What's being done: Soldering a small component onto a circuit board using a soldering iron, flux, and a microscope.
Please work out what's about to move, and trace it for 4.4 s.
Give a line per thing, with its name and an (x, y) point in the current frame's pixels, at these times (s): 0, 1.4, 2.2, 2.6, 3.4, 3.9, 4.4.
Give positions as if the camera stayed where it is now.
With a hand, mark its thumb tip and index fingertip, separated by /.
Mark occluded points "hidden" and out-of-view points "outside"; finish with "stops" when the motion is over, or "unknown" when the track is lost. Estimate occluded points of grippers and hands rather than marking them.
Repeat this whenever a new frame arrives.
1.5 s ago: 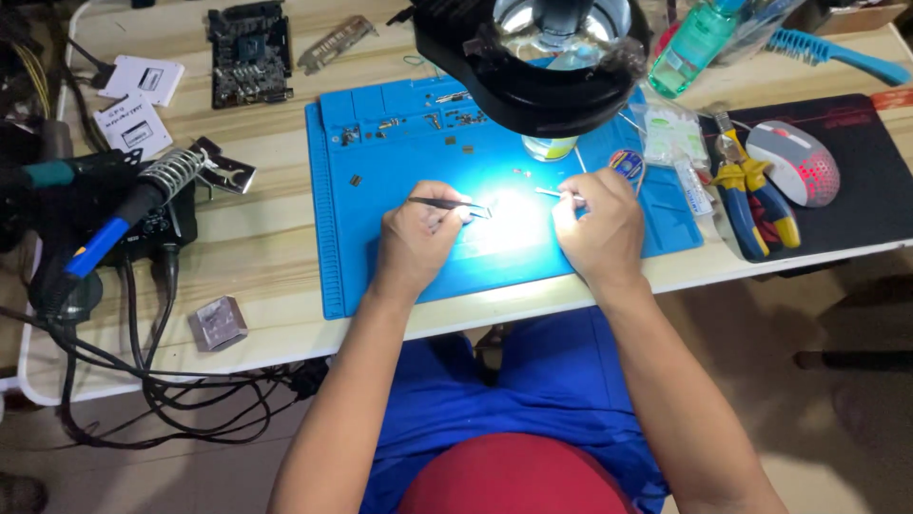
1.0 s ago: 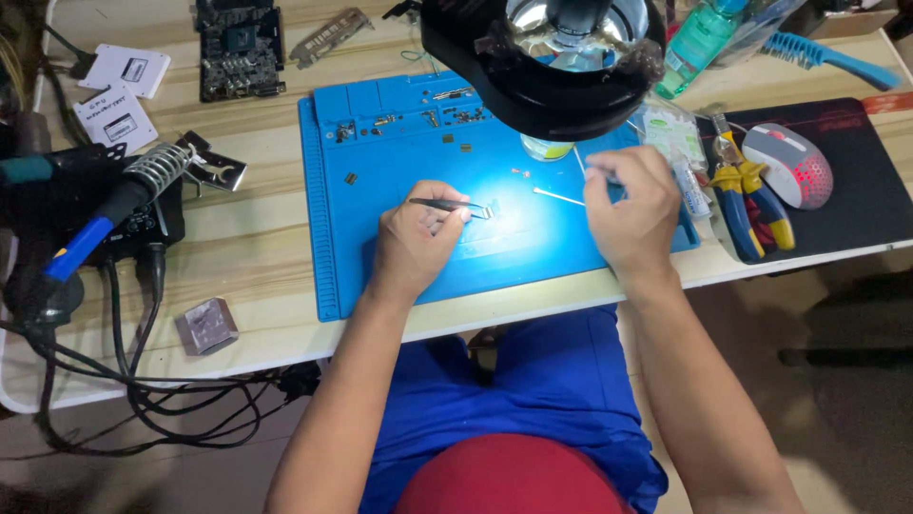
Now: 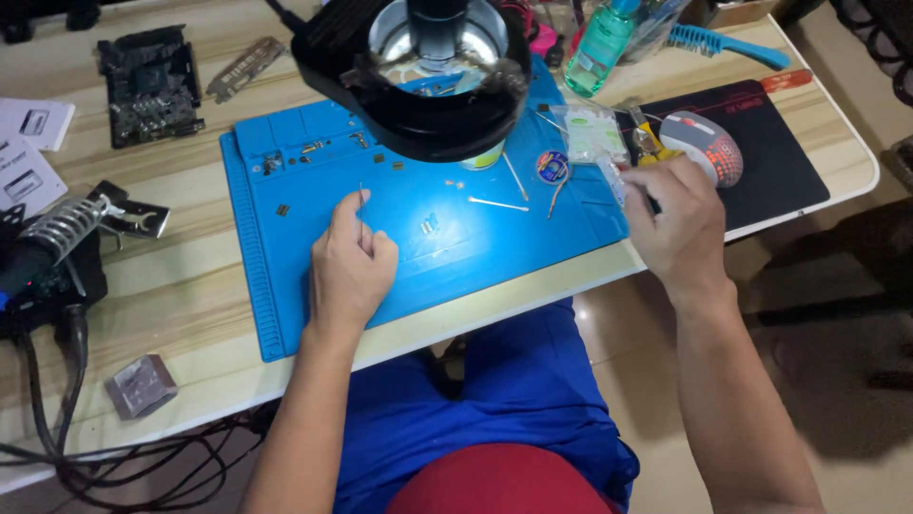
flux syringe: (612, 177) (634, 181) (466, 298) stops
left hand: (374, 239)/(365, 198) (478, 310)/(478, 283) (462, 322)/(459, 267) (453, 316)/(448, 261) (456, 325)/(450, 264) stops
right hand: (624, 185)/(620, 178) (643, 224)/(654, 212) (508, 339)/(496, 296) (493, 327)/(478, 287) (500, 312)/(486, 282) (498, 315)/(483, 284) (494, 320)/(481, 288)

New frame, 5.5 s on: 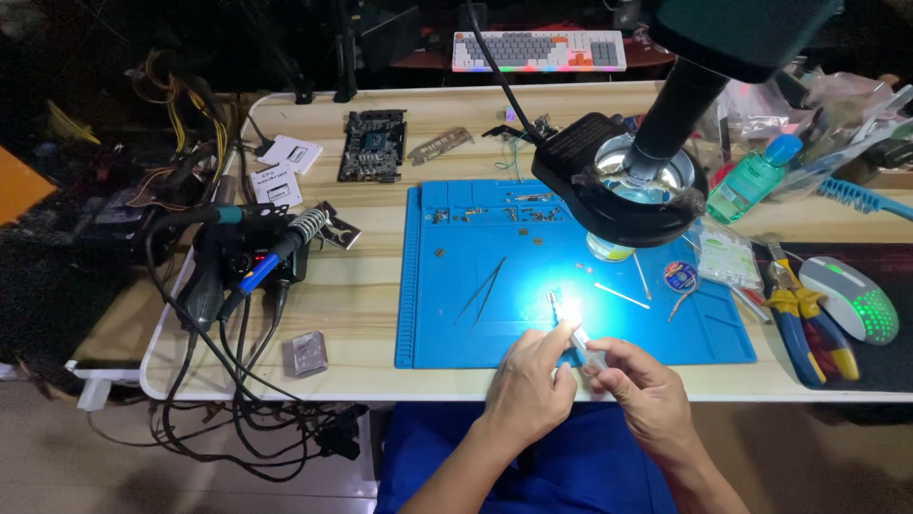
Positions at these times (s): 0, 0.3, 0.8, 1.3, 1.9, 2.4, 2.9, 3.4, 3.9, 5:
flux syringe: (582, 343) (583, 341) (584, 342) (585, 340) (585, 339) (584, 339) (585, 339) (585, 338) (584, 338) (642, 315)
left hand: (561, 371)/(571, 320) (562, 371)/(573, 318) (563, 371)/(571, 318) (561, 369)/(570, 316) (559, 369)/(567, 316) (559, 368)/(568, 315) (558, 367)/(567, 315) (557, 368)/(567, 314) (558, 368)/(567, 313) (544, 363)/(559, 314)
right hand: (601, 376)/(591, 345) (602, 374)/(593, 343) (603, 372)/(595, 341) (607, 363)/(596, 335) (605, 364)/(594, 336) (606, 362)/(596, 334) (606, 362)/(594, 333) (604, 364)/(595, 335) (605, 361)/(594, 333) (643, 373)/(650, 333)

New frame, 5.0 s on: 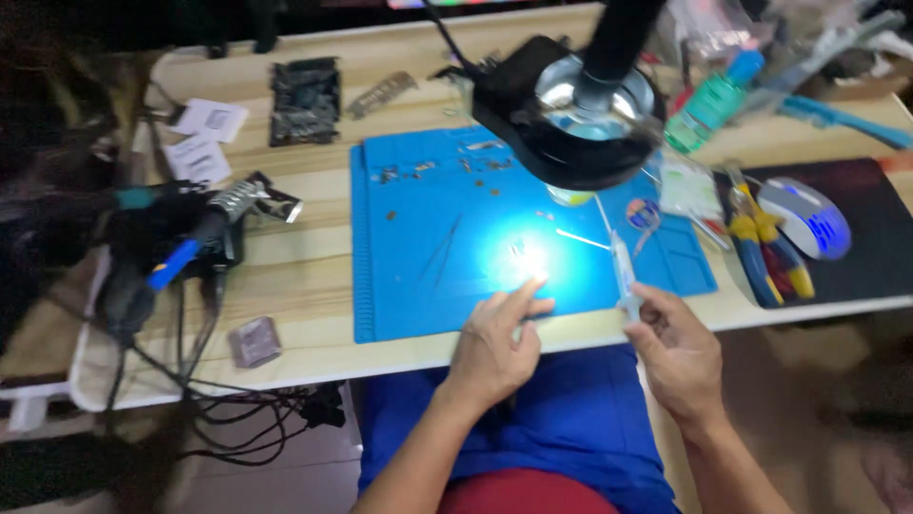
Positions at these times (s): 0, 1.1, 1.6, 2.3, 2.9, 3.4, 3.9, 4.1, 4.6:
flux syringe: (625, 274) (695, 256) stops
left hand: (526, 329)/(539, 279) (573, 205)/(559, 219) (578, 225)/(566, 245) (580, 273)/(570, 296) (583, 267)/(572, 289) (586, 293)/(581, 296) (600, 237)/(588, 250) (600, 237)/(586, 249) (588, 255)/(582, 257)
right hand: (626, 332)/(633, 291) (696, 294)/(726, 268) (705, 302)/(724, 282) (585, 271)/(588, 268) (599, 278)/(595, 293) (606, 282)/(598, 292) (677, 262)/(670, 256) (682, 246)/(678, 239) (661, 239)/(659, 226)

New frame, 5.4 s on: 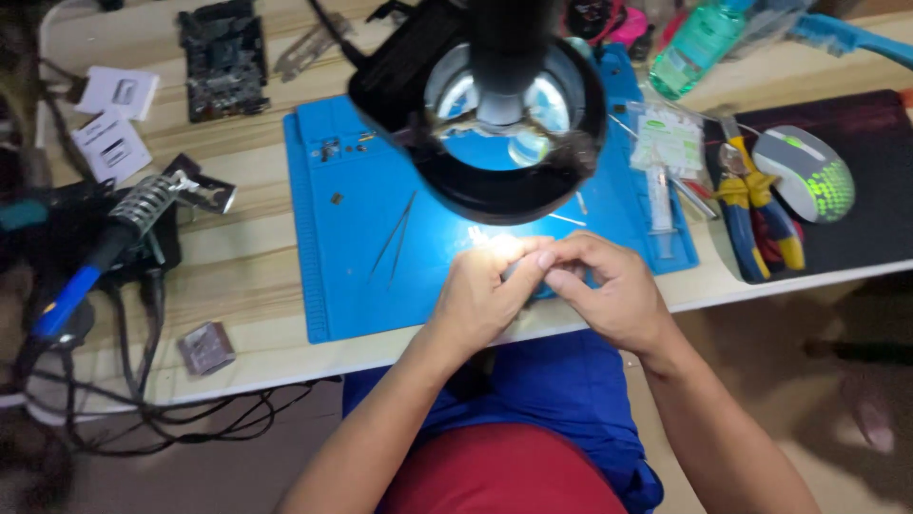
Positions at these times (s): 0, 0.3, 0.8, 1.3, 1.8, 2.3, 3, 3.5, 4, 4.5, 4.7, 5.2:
desoldering wick spool: (539, 271) (449, 313) (296, 416) (340, 354) (379, 298) (414, 248) hidden hidden hidden hidden hidden hidden
blue soldering iron: (88, 274) (88, 274) (88, 274) (102, 279) (445, 299) (581, 275) (577, 276) (574, 275) (573, 274) (586, 287) stops
left hand: (549, 257)/(564, 245) (475, 298)/(475, 304) (335, 392)/(327, 399) (269, 467)/(261, 457) (289, 440)/(285, 434) (425, 244)/(429, 252) (439, 244)/(440, 266) (440, 248)/(442, 267) (442, 245)/(447, 261) (461, 252)/(456, 267) (460, 253)/(453, 280) (463, 257)/(451, 281)
right hand: (545, 275)/(542, 264) (510, 278)/(495, 282) (325, 327)/(312, 321) (112, 261)/(99, 248) (404, 305)/(399, 265) (562, 267)/(565, 252) (555, 262)/(560, 250) (551, 262)/(555, 251) (551, 261)/(554, 249) (564, 279)/(564, 267) stops

